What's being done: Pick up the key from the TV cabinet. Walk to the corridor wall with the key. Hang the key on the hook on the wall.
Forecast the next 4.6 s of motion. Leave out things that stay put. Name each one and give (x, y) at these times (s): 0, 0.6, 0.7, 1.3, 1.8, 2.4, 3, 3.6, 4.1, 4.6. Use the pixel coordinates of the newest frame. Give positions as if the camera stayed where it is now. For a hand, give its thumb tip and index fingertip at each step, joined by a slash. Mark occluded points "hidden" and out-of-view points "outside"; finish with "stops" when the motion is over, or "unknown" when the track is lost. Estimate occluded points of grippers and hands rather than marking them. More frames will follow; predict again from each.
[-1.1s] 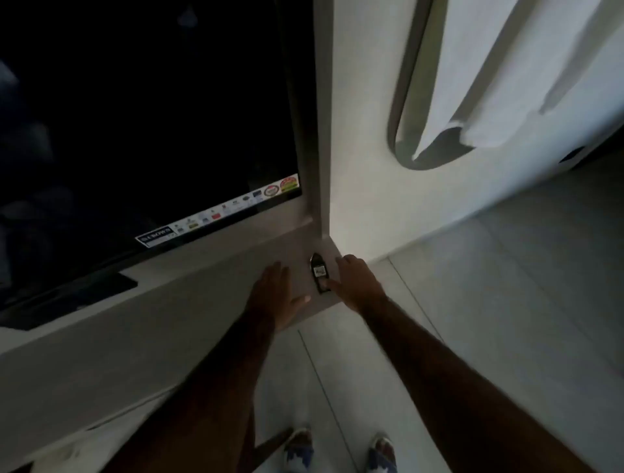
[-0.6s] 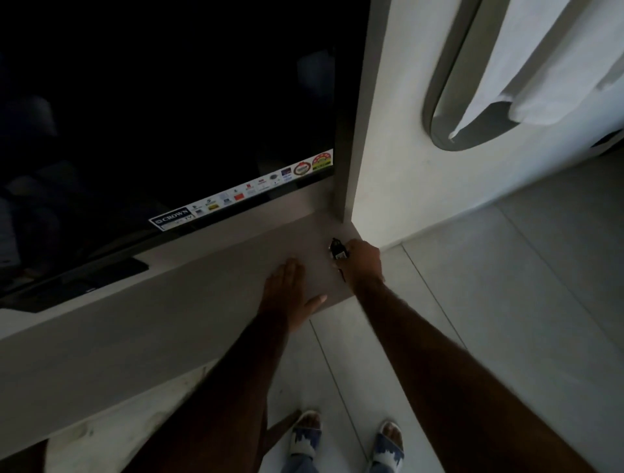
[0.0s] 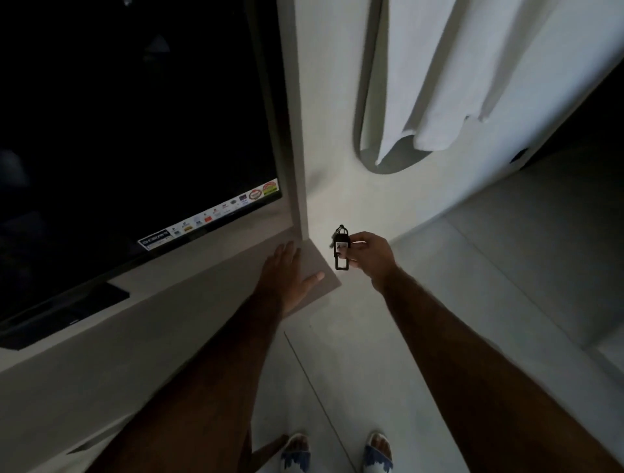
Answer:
key with black tag: (341, 249) (604, 194) outside outside outside outside outside outside outside outside
left hand: (321, 272)/(297, 245) (564, 211)/(515, 149) outside/(577, 127) outside outside outside outside outside outside outside
right hand: (341, 255)/(347, 246) (601, 199)/(600, 193) outside outside outside outside outside outside outside outside

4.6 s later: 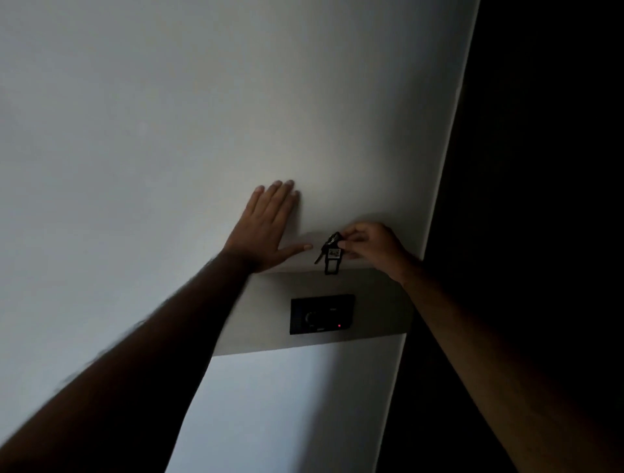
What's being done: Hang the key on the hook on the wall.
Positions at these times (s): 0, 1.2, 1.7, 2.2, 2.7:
key with black tag: (333, 254) (336, 293) (334, 298) (333, 298) (337, 303)
left hand: (309, 244)/(291, 192) (324, 232)/(292, 191) stops
right hand: (342, 247)/(341, 240) (343, 286)/(341, 277) (340, 293)/(331, 275) (339, 293)/(332, 276) (344, 302)/(334, 281)

